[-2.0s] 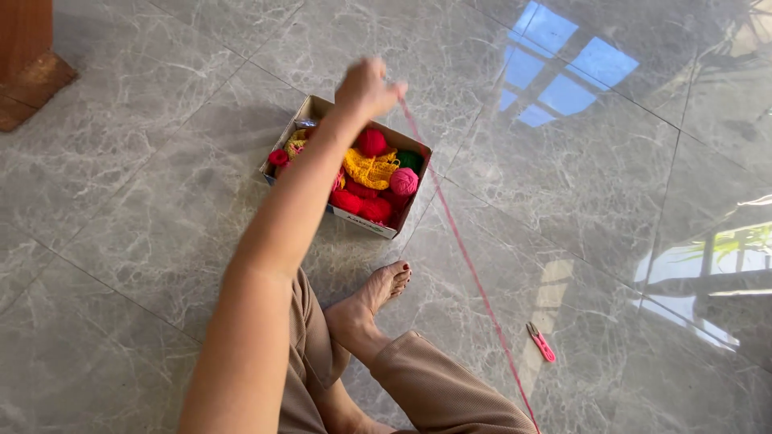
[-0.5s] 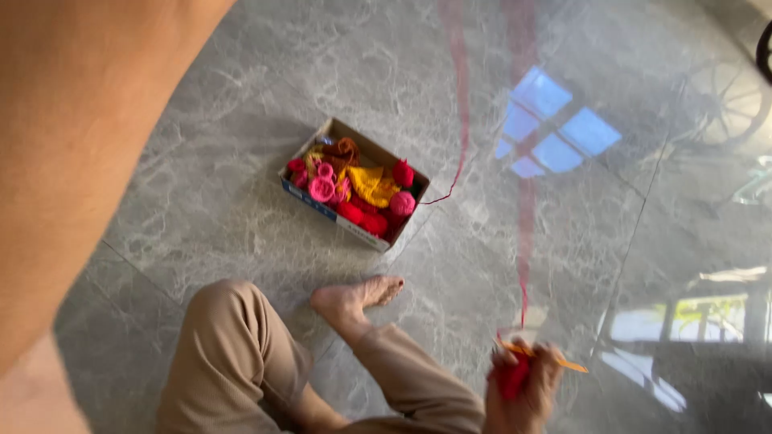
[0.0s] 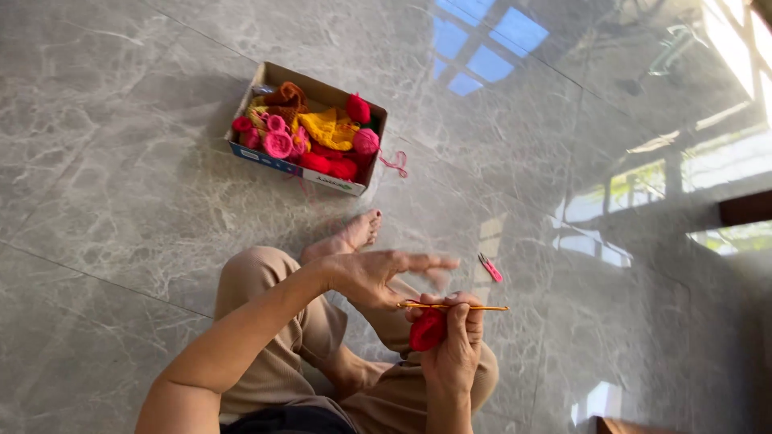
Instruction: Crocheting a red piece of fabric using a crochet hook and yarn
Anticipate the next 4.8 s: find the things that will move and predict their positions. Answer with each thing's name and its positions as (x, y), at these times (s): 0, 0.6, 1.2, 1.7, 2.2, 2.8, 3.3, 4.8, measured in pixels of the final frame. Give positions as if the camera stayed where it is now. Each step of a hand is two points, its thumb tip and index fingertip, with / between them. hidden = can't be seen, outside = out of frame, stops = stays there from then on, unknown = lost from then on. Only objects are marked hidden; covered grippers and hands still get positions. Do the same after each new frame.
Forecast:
orange crochet hook: (456, 306) (466, 317) (450, 326) (461, 334) (460, 320) (461, 327) (480, 360) (489, 400)
red crocheted piece: (428, 330) (424, 309) (398, 332) (412, 341) (430, 347) (424, 348) (410, 345) (411, 351)
red yarn strand: (393, 165) (356, 236) (398, 210) (393, 213) (395, 220) (386, 222) (403, 223) (400, 232)
left hand: (401, 302)/(448, 269) (418, 333)/(383, 222) (409, 333)/(404, 255) (416, 353)/(416, 271) (370, 301)/(357, 324) (371, 317)/(390, 316) (415, 356)/(403, 268) (416, 363)/(414, 338)
right hand: (467, 311)/(453, 304) (466, 315)/(458, 298) (459, 332)/(449, 319) (476, 341)/(466, 331) (475, 320)/(463, 315) (476, 327)/(463, 322) (485, 369)/(473, 351) (483, 410)/(476, 387)

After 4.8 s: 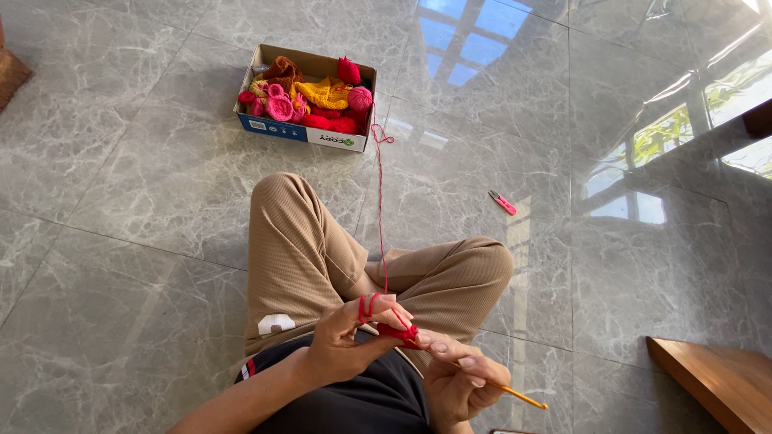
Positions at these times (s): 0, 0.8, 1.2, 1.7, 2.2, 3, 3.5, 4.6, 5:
orange crochet hook: (480, 377) (441, 378) (439, 367) (469, 380) (453, 348) (474, 361) (452, 351) (465, 346) (455, 317)
red crocheted piece: (399, 334) (408, 328) (412, 349) (403, 342) (410, 336) (394, 334) (411, 341) (377, 305) (408, 321)
red yarn strand: (380, 217) (378, 214) (377, 214) (354, 211) (358, 212) (364, 206) stops
left hand: (405, 345)/(400, 320) (416, 335)/(395, 296) (415, 353)/(375, 240) (404, 346)/(393, 234) (415, 343)/(403, 256) (401, 336)/(401, 242) (418, 341)/(409, 260) (385, 314)/(409, 273) (406, 345)/(414, 262)
right hand: (474, 387)/(468, 365) (435, 397)/(439, 381) (436, 374)/(437, 370) (476, 391)/(475, 380) (454, 349)/(448, 342) (473, 363)/(470, 351) (451, 352)/(447, 344) (477, 354)/(468, 343) (464, 328)/(456, 313)

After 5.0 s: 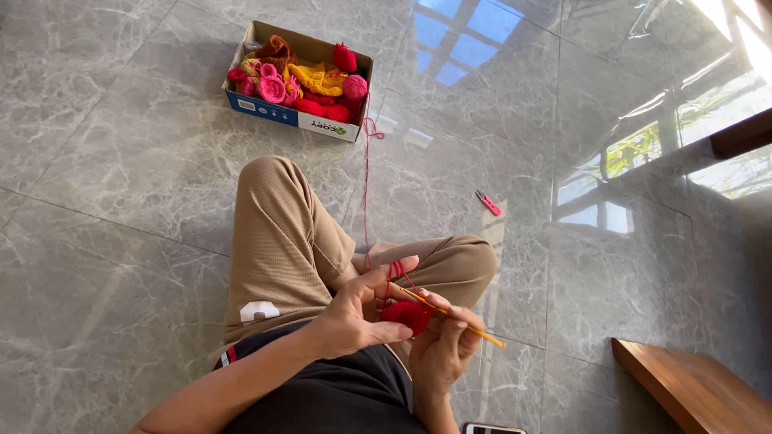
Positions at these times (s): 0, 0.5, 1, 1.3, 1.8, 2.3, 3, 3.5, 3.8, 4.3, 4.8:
orange crochet hook: (451, 316) (443, 345) (464, 330) (480, 345) (477, 356) (479, 346) (476, 364) (478, 378) (451, 371) (458, 363) (464, 362)
red crocheted piece: (405, 318) (396, 315) (404, 326) (408, 329) (402, 329) (411, 340) (410, 341) (407, 338) (419, 342) (418, 335) (415, 336)
red yarn strand: (365, 199) (371, 199) (375, 203) (374, 203) (371, 203) (372, 209) (372, 208) (378, 209) (377, 209) (374, 209) (367, 201)
left hand: (404, 342)/(414, 260) (406, 324)/(405, 265) (406, 340)/(416, 276) (405, 336)/(413, 294) (400, 335)/(408, 304) (410, 341)/(410, 325) (412, 339)/(415, 305) (409, 333)/(416, 308) (418, 335)/(417, 296) (418, 335)/(416, 279) (372, 315)/(383, 312)
right hand: (459, 327)/(453, 312) (432, 328)/(430, 327) (478, 339)/(467, 324) (493, 354)/(479, 334) (478, 360)/(469, 347) (485, 356)/(471, 340) (483, 370)/(473, 355) (472, 382)/(471, 369) (449, 382)/(454, 375) (458, 367)/(460, 358) (464, 365)/(463, 357)

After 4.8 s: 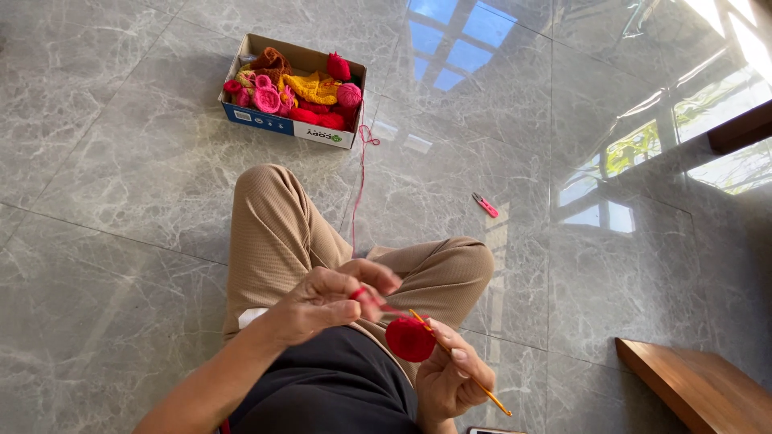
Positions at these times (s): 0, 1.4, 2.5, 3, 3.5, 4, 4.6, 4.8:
orange crochet hook: (460, 363) (448, 356) (485, 355) (463, 365) (460, 343) (436, 347) (465, 368) (472, 357)
red crocheted piece: (410, 339) (407, 339) (448, 372) (411, 347) (415, 351) (411, 340) (383, 320) (384, 322)
left hand: (365, 318)/(376, 315) (416, 344)/(420, 294) (357, 303)/(361, 275) (411, 348)/(389, 226) (374, 337)/(409, 266) (415, 346)/(422, 266) (392, 321)/(410, 292) (395, 323)/(404, 298)
right hand: (460, 366)/(459, 358) (444, 356)/(446, 350) (503, 359)/(487, 353) (461, 364)/(459, 355) (477, 354)/(462, 340) (432, 355)/(439, 355) (470, 372)/(468, 361) (482, 368)/(473, 352)

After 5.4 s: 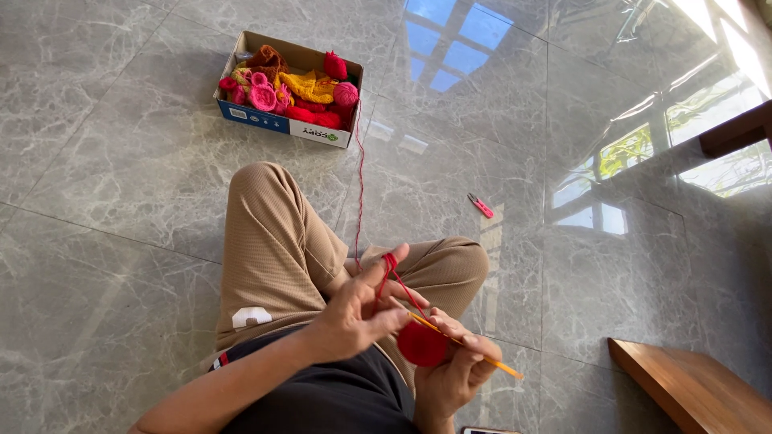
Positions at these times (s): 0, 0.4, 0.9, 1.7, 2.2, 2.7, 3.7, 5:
orange crochet hook: (464, 345) (459, 337) (443, 360) (478, 363) (466, 352) (460, 361) (479, 366) (461, 388)
red crocheted piece: (422, 342) (424, 341) (419, 343) (391, 334) (403, 323) (420, 329) (409, 333) (407, 335)
left hand: (403, 320)/(404, 247) (390, 321)/(392, 233) (420, 338)/(391, 235) (395, 327)/(413, 246) (419, 340)/(419, 264) (419, 338)/(430, 290) (403, 338)/(411, 309) (401, 333)/(411, 294)
right hand: (477, 354)/(467, 342) (473, 346)/(460, 333) (434, 356)/(436, 355) (490, 373)/(483, 359) (477, 362)/(471, 348) (462, 364)/(464, 366) (488, 375)/(476, 356) (464, 401)/(462, 382)

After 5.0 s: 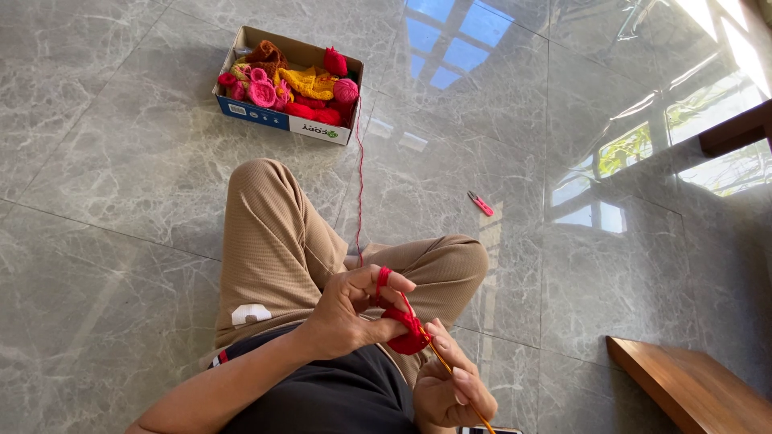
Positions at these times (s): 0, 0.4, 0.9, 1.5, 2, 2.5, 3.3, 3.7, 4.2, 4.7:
orange crochet hook: (461, 386) (476, 355) (455, 346) (444, 345) (473, 356) (471, 356) (473, 359) (469, 356) stops
red crocheted piece: (407, 333) (407, 328) (418, 339) (410, 336) (393, 327) (398, 332) (391, 308) (388, 311) stops
red yarn strand: (361, 205) (360, 205) (360, 206) (365, 201) (367, 195) stops
left hand: (400, 331)/(411, 292) (399, 327)/(404, 282) (417, 346)/(414, 251) (412, 339)/(398, 236) (396, 329)/(403, 241) (399, 336)/(407, 255) (402, 314)/(396, 242) (402, 310)/(403, 254) (402, 310)/(407, 263) (403, 310)/(407, 265)
right hand: (464, 399)/(462, 380) (492, 372)/(481, 353) (456, 359)/(452, 343) (448, 359)/(444, 348) (482, 366)/(473, 350) (478, 361)/(472, 349) (481, 369)/(475, 354) (475, 364)/(469, 351) (471, 361)/(466, 349) (475, 357)/(468, 349)

